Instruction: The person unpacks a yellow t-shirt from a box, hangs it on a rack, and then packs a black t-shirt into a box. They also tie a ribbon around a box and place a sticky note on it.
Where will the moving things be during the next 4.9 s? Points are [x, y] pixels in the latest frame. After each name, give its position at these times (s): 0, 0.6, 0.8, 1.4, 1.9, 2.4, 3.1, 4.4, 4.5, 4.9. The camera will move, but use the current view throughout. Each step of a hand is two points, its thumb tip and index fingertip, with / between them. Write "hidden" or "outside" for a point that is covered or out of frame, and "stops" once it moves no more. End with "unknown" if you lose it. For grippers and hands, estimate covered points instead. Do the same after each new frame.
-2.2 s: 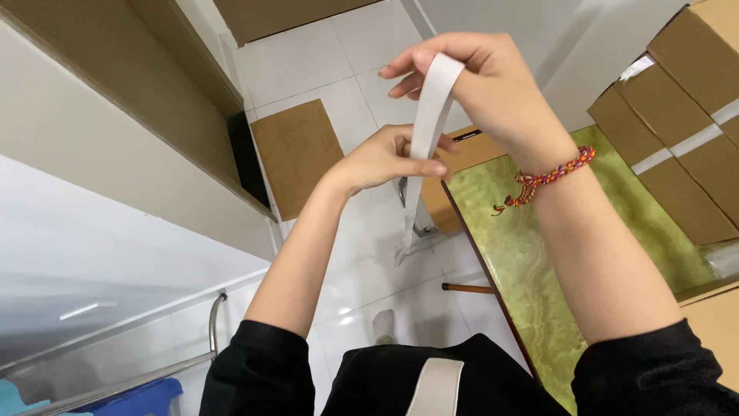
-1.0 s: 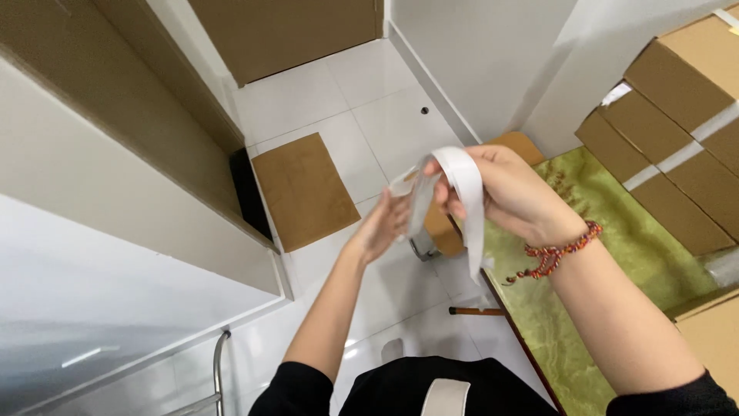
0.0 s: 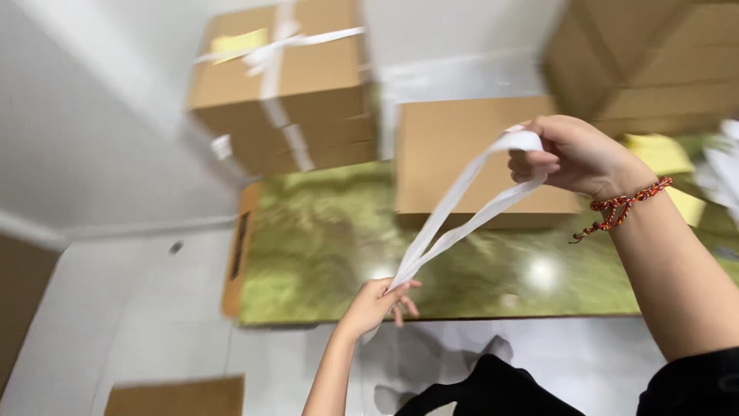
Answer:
white ribbon: [468, 185] [734, 243] outside outside outside hidden hidden hidden hidden hidden
brown cardboard mailer box: [468, 156] [468, 156] [468, 156] [468, 156] [468, 156] [465, 161] [472, 162] [465, 189] [457, 190] [451, 199]
left hand: [408, 286]/[421, 287] [603, 223]/[596, 232] [641, 180]/[642, 186] [675, 156]/[677, 162] [629, 186]/[632, 190] [438, 223]/[416, 208] [465, 231]/[448, 233] [450, 241]/[425, 239] [446, 232]/[424, 225] [427, 175]/[411, 164]
right hand: [517, 142]/[526, 160] outside outside outside [725, 215]/[729, 199] [553, 182]/[548, 184] [565, 186]/[560, 187] [554, 190]/[548, 180] [542, 197]/[537, 185] [548, 203]/[534, 187]

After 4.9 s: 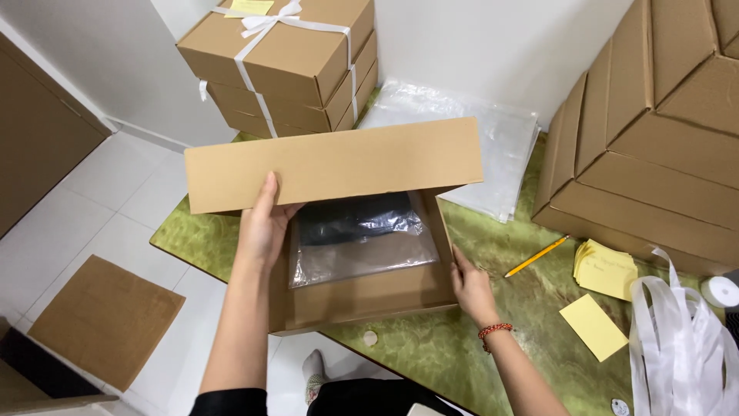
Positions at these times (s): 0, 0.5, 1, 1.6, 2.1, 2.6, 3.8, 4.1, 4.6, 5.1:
brown cardboard mailer box: [352, 220] [306, 186] [306, 165] stops
clear plastic zip bag: [360, 243] [360, 243] [360, 243] [295, 206] [255, 172] [239, 171] [191, 304] [205, 318] [212, 311] [278, 292]
black printed t-shirt: [356, 220] [356, 220] [356, 220] [350, 213] [349, 204] [332, 214] [268, 236] [274, 242] [285, 246] [285, 246]
left hand: [269, 174]/[278, 161] [211, 102]/[219, 113] [252, 121]/[246, 112] [259, 234]/[256, 222] [203, 162]/[217, 147] [168, 139]/[203, 117] [169, 324]/[175, 303] [176, 344]/[183, 315] [145, 339]/[123, 318] [134, 330]/[119, 313]
right hand: [454, 270]/[452, 248] [407, 269]/[408, 247] [393, 253]/[398, 234] [361, 261]/[372, 214] [346, 199]/[370, 174] [387, 163]/[409, 146] [179, 344]/[183, 371] [193, 345]/[209, 378] [286, 298]/[291, 322] [425, 270]/[421, 298]

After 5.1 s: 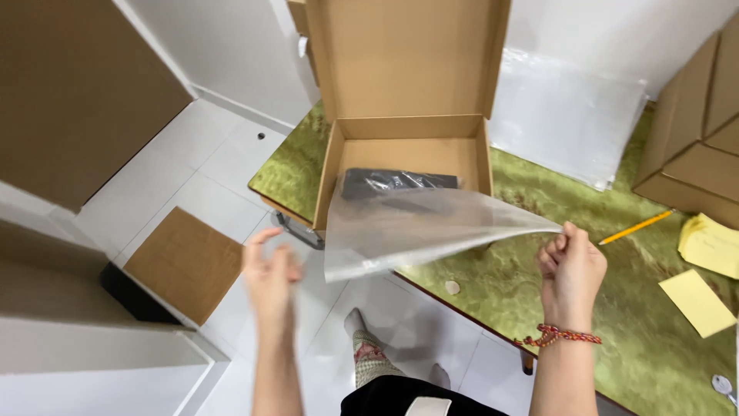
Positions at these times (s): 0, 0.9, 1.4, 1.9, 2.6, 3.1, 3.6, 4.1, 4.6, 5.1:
clear plastic zip bag: [416, 225] [442, 233] [441, 224] [456, 233] [446, 246] [449, 183] [554, 215] [448, 199] [415, 189] [412, 202]
black printed t-shirt: [400, 188] [400, 188] [400, 188] [400, 188] [406, 196] [389, 153] [471, 191] [564, 239] [604, 221] [576, 205]
left hand: [289, 245]/[277, 229] [413, 295]/[437, 264] [405, 250]/[407, 252] [428, 226]/[428, 221] [326, 235]/[334, 226] [325, 217]/[326, 206] [412, 181]/[406, 174] [332, 142]/[333, 140] [289, 165]/[294, 167] [364, 187]/[354, 171]
right hand: [563, 219]/[559, 246] [567, 228]/[561, 255] [505, 250]/[481, 254] [401, 248]/[406, 249] [424, 227]/[413, 172] [399, 161]/[400, 139] [493, 187]/[489, 198] [553, 226]/[575, 222] [603, 212]/[611, 194] [597, 197]/[582, 194]

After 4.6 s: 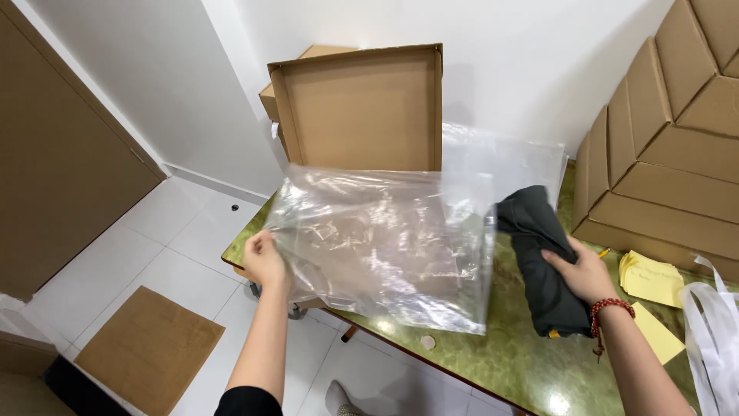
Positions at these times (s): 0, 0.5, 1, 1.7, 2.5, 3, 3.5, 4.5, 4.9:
black printed t-shirt: [547, 261] [521, 248] [588, 276] outside hidden hidden hidden hidden hidden
left hand: [266, 232]/[270, 233] [337, 247]/[326, 234] [596, 294]/[568, 259] outside outside outside outside unknown
right hand: [544, 253]/[549, 237] [535, 240]/[524, 238] [604, 305]/[615, 272] outside unknown

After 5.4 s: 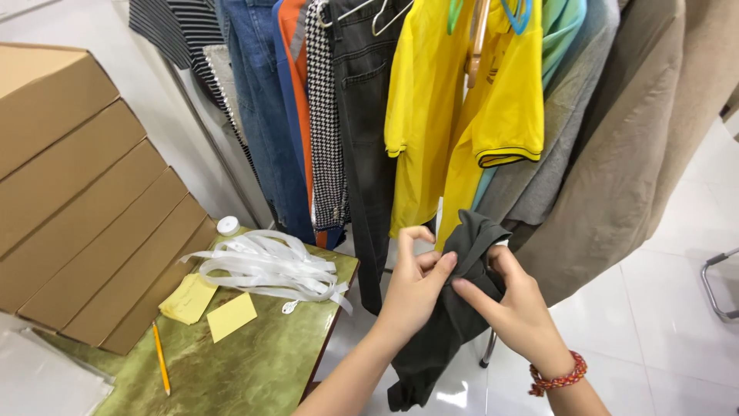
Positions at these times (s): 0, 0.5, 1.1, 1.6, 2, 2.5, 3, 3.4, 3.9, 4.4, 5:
black printed t-shirt: [456, 306] [497, 263] [506, 244] [479, 155] [442, 117] [438, 139] [459, 201] [457, 233] [467, 217] [486, 218] [467, 244]
blue plastic hanger: [517, 14] [517, 14] [517, 14] [517, 14] outside outside [634, 69] [530, 178] [537, 166] [535, 175] [491, 167]
left hand: [452, 256]/[440, 248] [487, 266]/[470, 263] [437, 147]/[440, 153] [470, 84]/[471, 87] [481, 76]/[486, 78] [484, 80]/[490, 81] [511, 131]/[520, 132] [497, 140]/[506, 131] [415, 128]/[421, 124] [434, 151]/[440, 150] [458, 176]/[458, 170]
right hand: [459, 284]/[472, 263] [505, 234]/[516, 220] [615, 157]/[626, 165] [558, 25]/[562, 28] outside outside outside/[720, 91] [610, 176]/[595, 188] [628, 176]/[630, 209] [592, 172]/[575, 184] [532, 162]/[524, 166]

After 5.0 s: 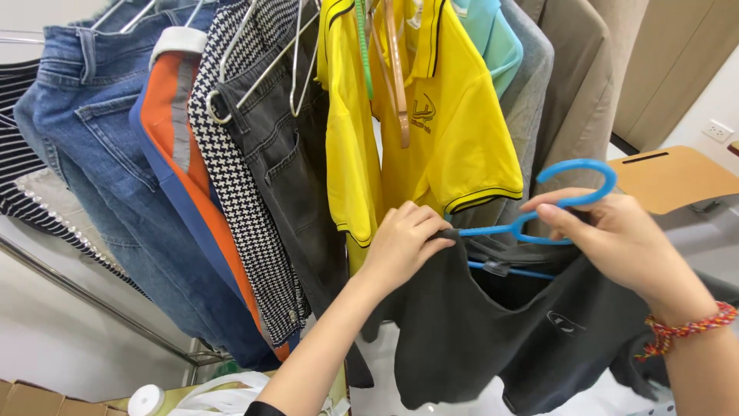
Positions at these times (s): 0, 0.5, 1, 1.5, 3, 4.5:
black printed t-shirt: [508, 324] [502, 321] [485, 315] [529, 318] [415, 144] hidden
blue plastic hanger: [520, 237] [494, 232] [472, 229] [479, 186] outside hidden
left hand: [452, 241]/[447, 233] [421, 222]/[420, 218] [402, 217]/[402, 213] [426, 183]/[431, 168] [416, 235]/[418, 214] unknown
right hand: [542, 209]/[527, 213] [597, 305]/[629, 311] [639, 323]/[608, 273] [627, 302]/[570, 276] [435, 103]/[443, 62] outside

